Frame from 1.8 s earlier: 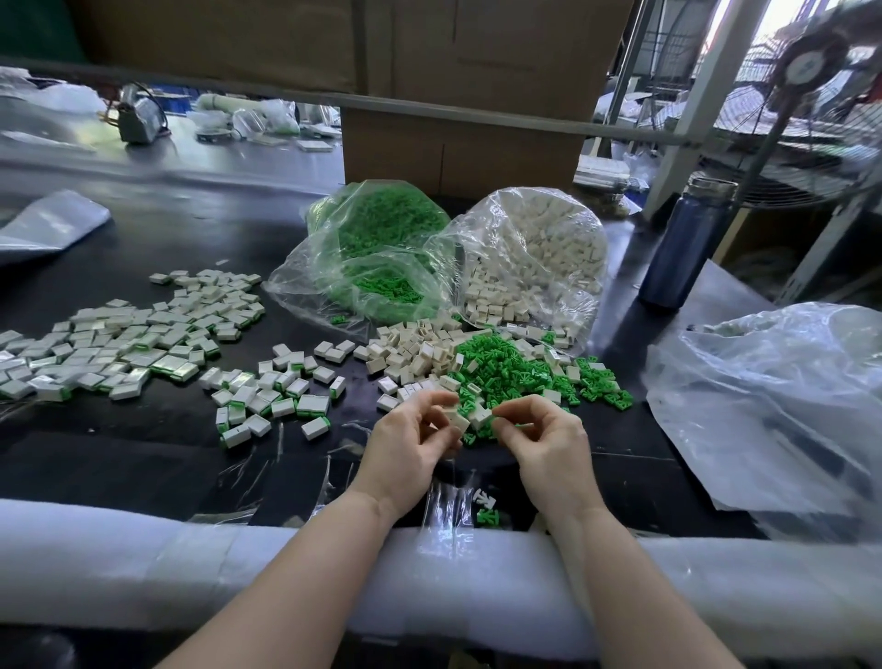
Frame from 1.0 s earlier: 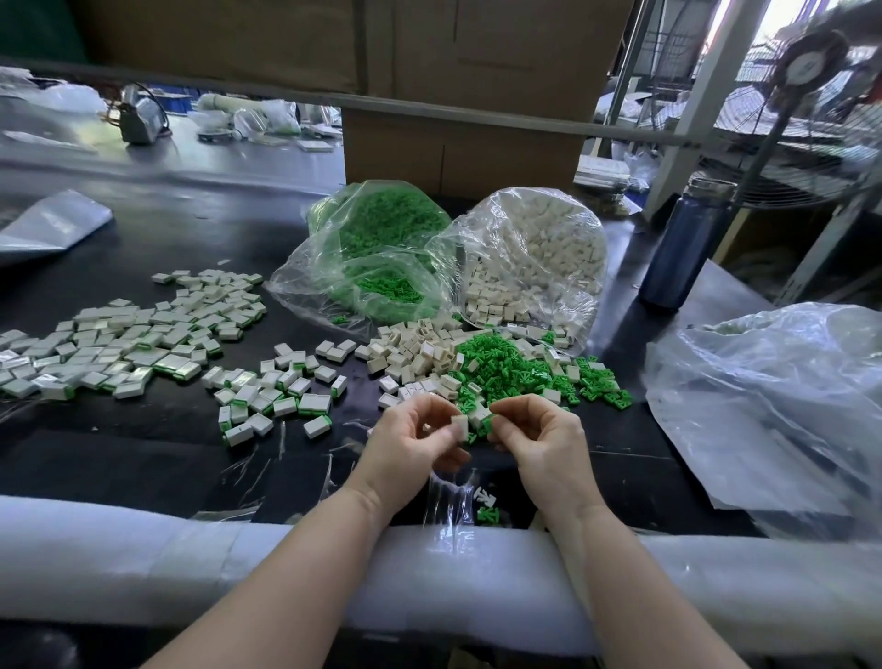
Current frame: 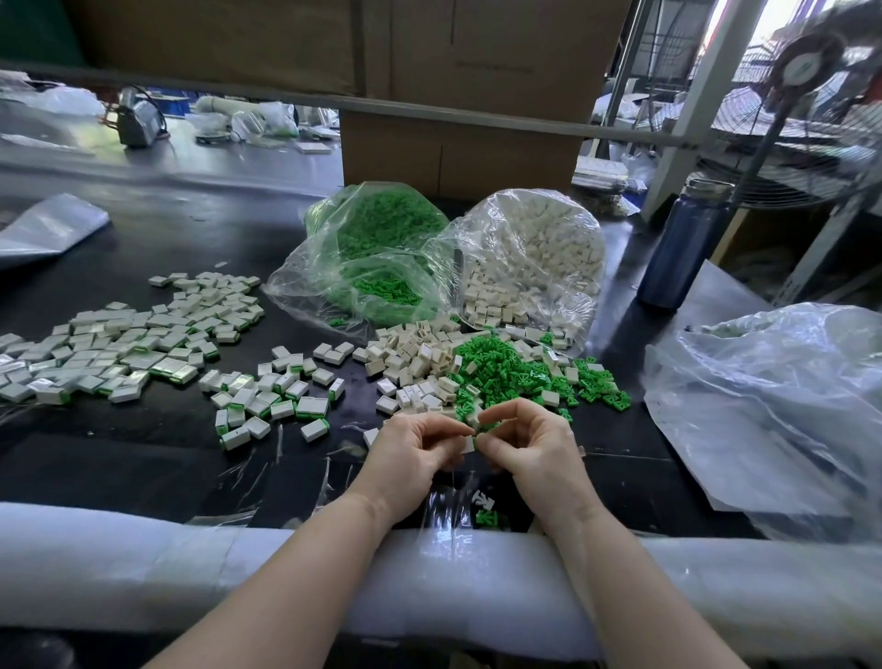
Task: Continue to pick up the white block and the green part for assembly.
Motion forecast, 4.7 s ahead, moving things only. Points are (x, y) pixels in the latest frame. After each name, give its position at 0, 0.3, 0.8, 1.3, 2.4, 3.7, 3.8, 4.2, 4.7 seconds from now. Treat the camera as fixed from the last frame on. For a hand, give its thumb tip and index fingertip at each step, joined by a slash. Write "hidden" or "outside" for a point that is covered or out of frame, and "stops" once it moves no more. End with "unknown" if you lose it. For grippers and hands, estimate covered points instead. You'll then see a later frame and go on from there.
left hand: (466, 438)/(480, 432) (467, 445)/(481, 440) (466, 427)/(472, 433) (467, 433)/(478, 441) (472, 438)/(478, 442) (482, 445)/(491, 438) (483, 447)/(491, 441) (483, 453)/(490, 441) (484, 443)/(490, 437)
right hand: (473, 438)/(476, 426) (470, 449)/(478, 436) (474, 432)/(472, 432) (470, 436)/(472, 447) (469, 438)/(469, 449) (464, 430)/(450, 449) stops

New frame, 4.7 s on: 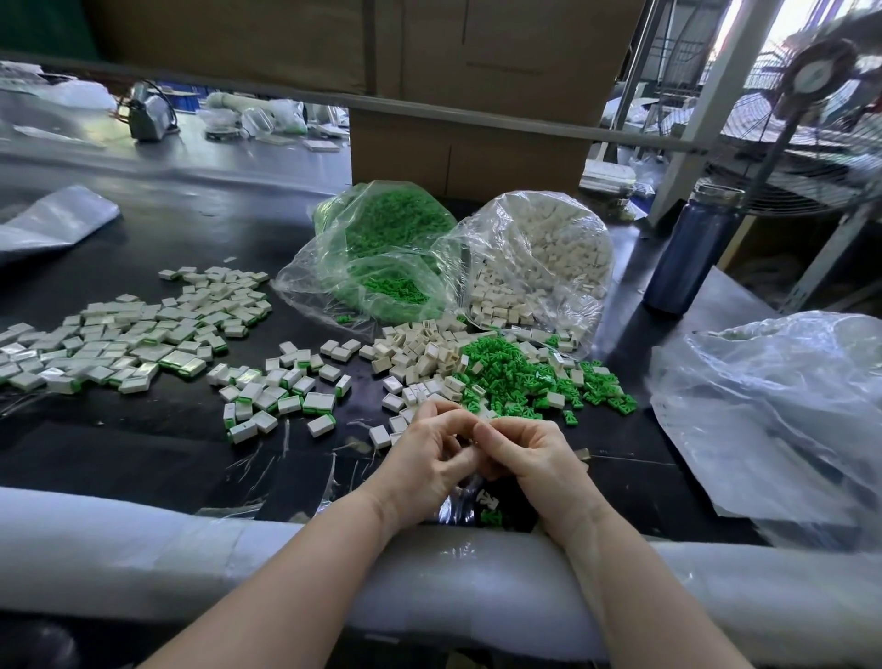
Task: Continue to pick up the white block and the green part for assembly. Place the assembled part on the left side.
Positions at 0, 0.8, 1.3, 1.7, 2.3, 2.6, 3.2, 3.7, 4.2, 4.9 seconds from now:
white plastic block: hidden (404, 393) (390, 398) (379, 402) (362, 408) stops
white plastic block: hidden hidden hidden (413, 425) (450, 422) (465, 433) (470, 441) (471, 448) (473, 458) (471, 438)
small green plastic clip: hidden hidden hidden (476, 441) (482, 429) (488, 426) (477, 436) stops
left hand: (489, 442)/(496, 437) (403, 395)/(408, 372) (378, 407)/(362, 384) (417, 410)/(404, 404) (452, 426)/(453, 408) (468, 433)/(475, 419) (473, 443)/(475, 435) (470, 442)/(480, 439) (476, 455)/(485, 452) (474, 431)/(483, 435)
right hand: (473, 429)/(457, 442) (494, 418)/(498, 425) (510, 424)/(511, 429) (480, 436)/(469, 427) (486, 418)/(487, 427) (491, 420)/(494, 418) (477, 437)/(475, 430) (477, 445)/(476, 435) (474, 461)/(476, 452) (480, 432)/(478, 439)

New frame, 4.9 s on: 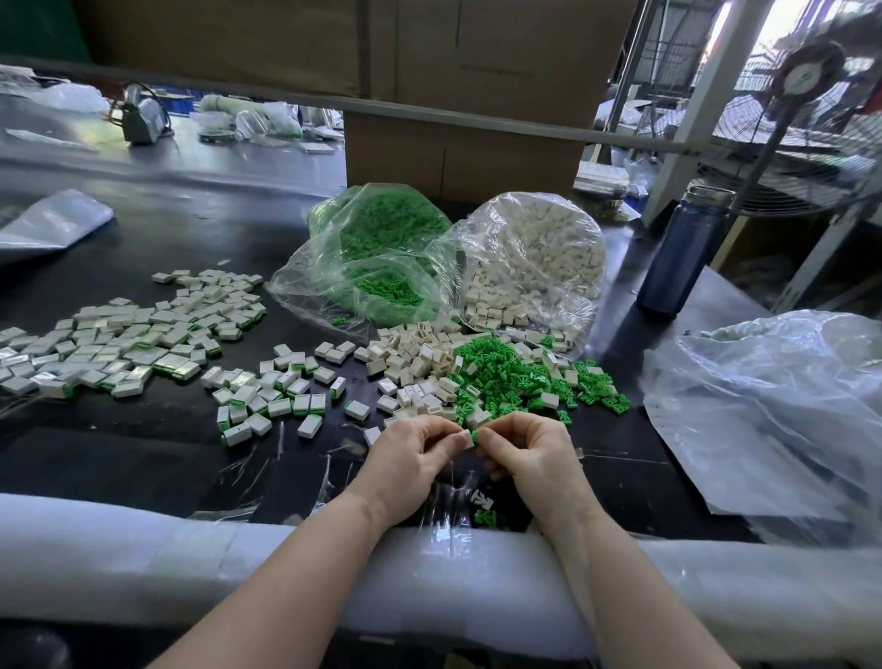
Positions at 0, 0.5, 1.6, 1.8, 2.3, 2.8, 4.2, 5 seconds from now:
left hand: (469, 431)/(477, 435) (468, 442)/(472, 452) (463, 442)/(475, 440) (471, 438)/(480, 433) (474, 447)/(486, 439) (476, 455)/(486, 444) (467, 434)/(470, 425) (382, 412)/(364, 384)
right hand: (474, 432)/(472, 439) (471, 443)/(473, 454) (464, 437)/(469, 444) (469, 421)/(457, 428) (459, 436)/(453, 448) (463, 439)/(449, 453) (469, 430)/(472, 434) (508, 423)/(509, 430)

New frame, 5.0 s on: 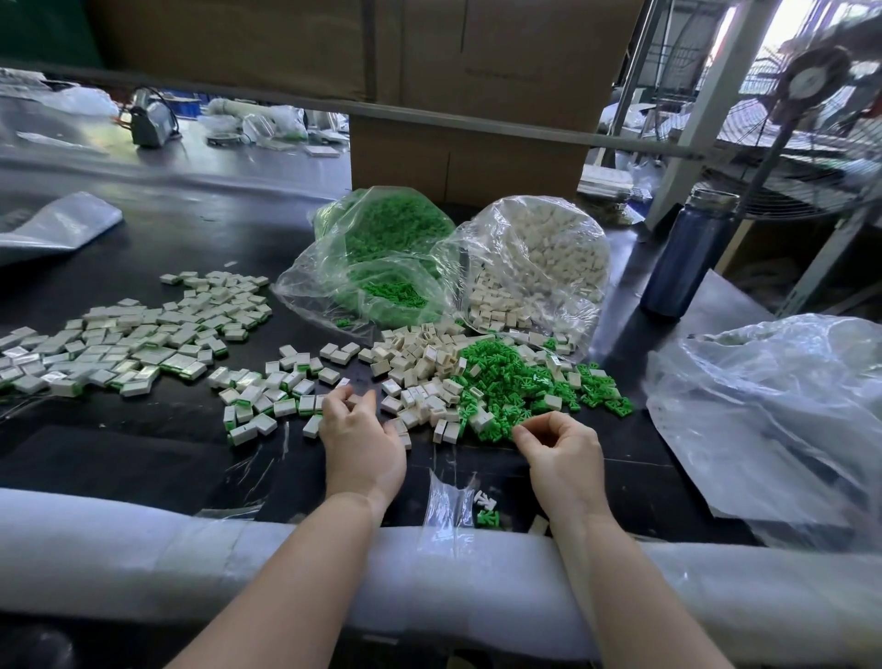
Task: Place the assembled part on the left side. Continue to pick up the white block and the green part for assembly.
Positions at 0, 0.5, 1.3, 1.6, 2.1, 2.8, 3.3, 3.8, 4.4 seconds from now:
white plastic block: (401, 436) (407, 439) (443, 422) (467, 438) stops
small green plastic clip: hidden (516, 431) (506, 423) (492, 425) (479, 432) (484, 427) (479, 438) stops
left hand: (386, 412)/(368, 385) (402, 416)/(394, 412) (446, 421)/(454, 407) (466, 438)/(467, 432) (464, 436)/(465, 432) (468, 440)/(480, 432) (471, 438)/(476, 435) stops
right hand: (511, 425)/(512, 431) (508, 434)/(507, 411) (506, 424)/(499, 416) (491, 427)/(483, 414) (477, 436)/(480, 431) (483, 428)/(485, 419) (480, 437)/(485, 432) (478, 437)/(484, 437) (476, 439)/(485, 439)

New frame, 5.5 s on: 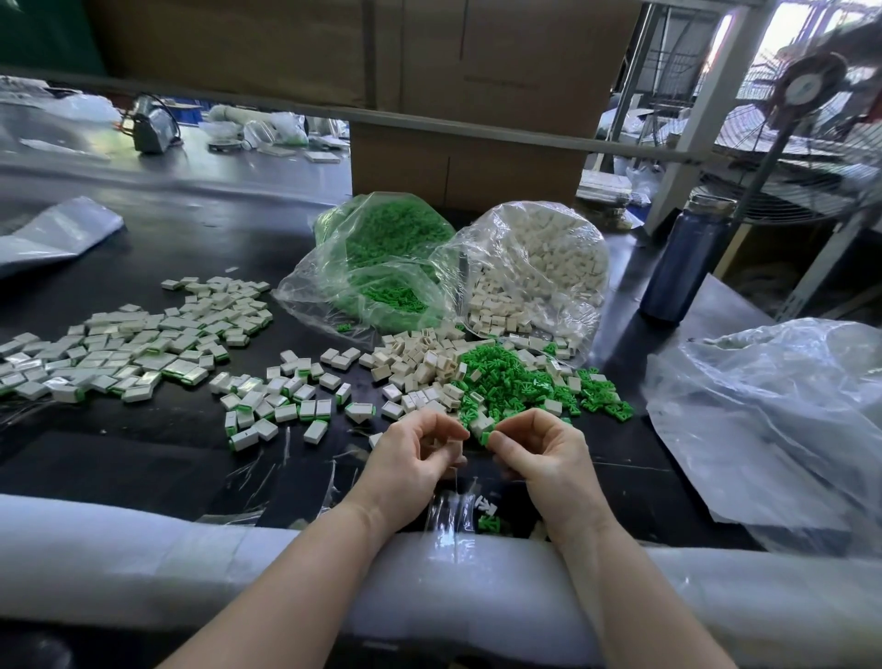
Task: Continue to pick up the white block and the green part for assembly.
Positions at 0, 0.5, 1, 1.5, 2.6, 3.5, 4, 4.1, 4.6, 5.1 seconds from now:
white plastic block: (455, 448) (468, 451) (469, 448) (469, 454) (468, 448) (466, 452) (471, 459) (471, 455) (464, 449) hidden
small green plastic clip: (485, 439) (477, 445) (481, 441) hidden (479, 443) (478, 445) (475, 447) (474, 447) (471, 450) hidden
left hand: (459, 443)/(468, 436) (472, 450)/(470, 444) (468, 453)/(469, 443) (470, 454)/(475, 443) (474, 447)/(478, 442) (480, 460)/(478, 446) (471, 455)/(482, 463) (474, 451)/(484, 457) (468, 450)/(481, 447) (474, 461)/(493, 453)
right hand: (482, 437)/(490, 437) (475, 444)/(482, 443) (477, 440)/(487, 441) (472, 450)/(479, 452) (477, 441)/(478, 442) (476, 447)/(477, 444) (469, 454)/(470, 460) (470, 449)/(473, 456) (471, 442)/(475, 444) (469, 450)/(453, 454)

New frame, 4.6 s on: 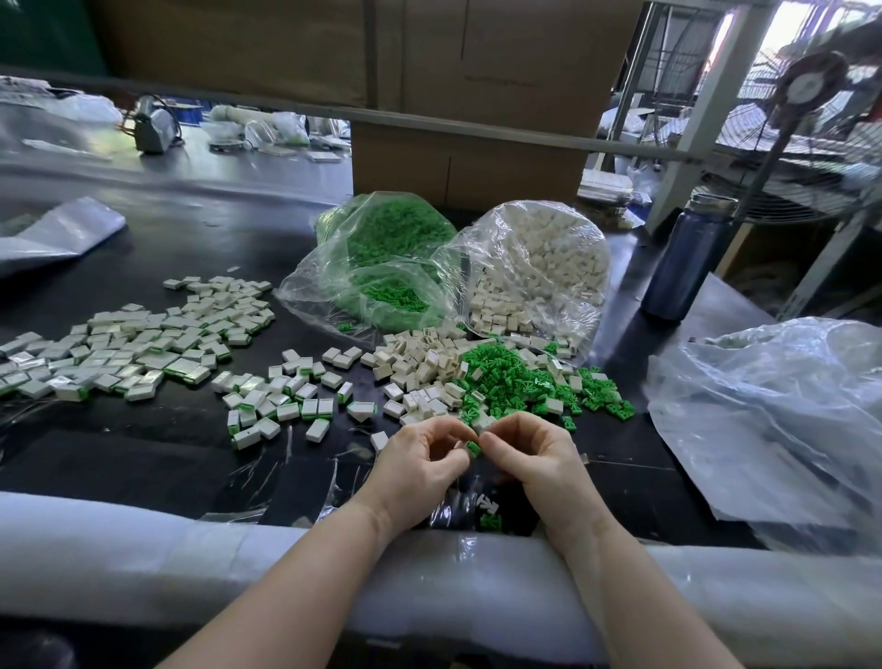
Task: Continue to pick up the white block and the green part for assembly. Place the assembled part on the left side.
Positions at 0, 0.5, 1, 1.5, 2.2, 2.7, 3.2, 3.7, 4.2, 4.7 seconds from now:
white plastic block: (466, 447) hidden hidden hidden hidden (469, 449) (349, 396) (352, 400) (354, 405) (357, 410)
small green plastic clip: (473, 448) hidden hidden hidden hidden (474, 445) (356, 387) hidden hidden hidden
white plastic block: hidden hidden hidden hidden hidden hidden (403, 443) (403, 443) (415, 440) (456, 444)
small green plastic clip: hidden hidden hidden hidden hidden hidden hidden (514, 442) (515, 442) (492, 435)
left hand: (469, 449)/(483, 445) (475, 460)/(494, 452) (479, 467)/(493, 458) (475, 460)/(491, 454) (478, 460)/(492, 454) (478, 447)/(482, 440) (355, 393)/(350, 370) (364, 425)/(368, 408) (395, 422)/(393, 419) (464, 445)/(467, 431)
right hand: (472, 441)/(477, 443) (470, 448)/(454, 452) (469, 453)/(457, 455) (470, 449)/(457, 453) (469, 444)/(460, 456) (475, 442)/(477, 447) (491, 428)/(496, 435) (516, 429)/(514, 427) (509, 436)/(520, 423) (493, 439)/(493, 433)

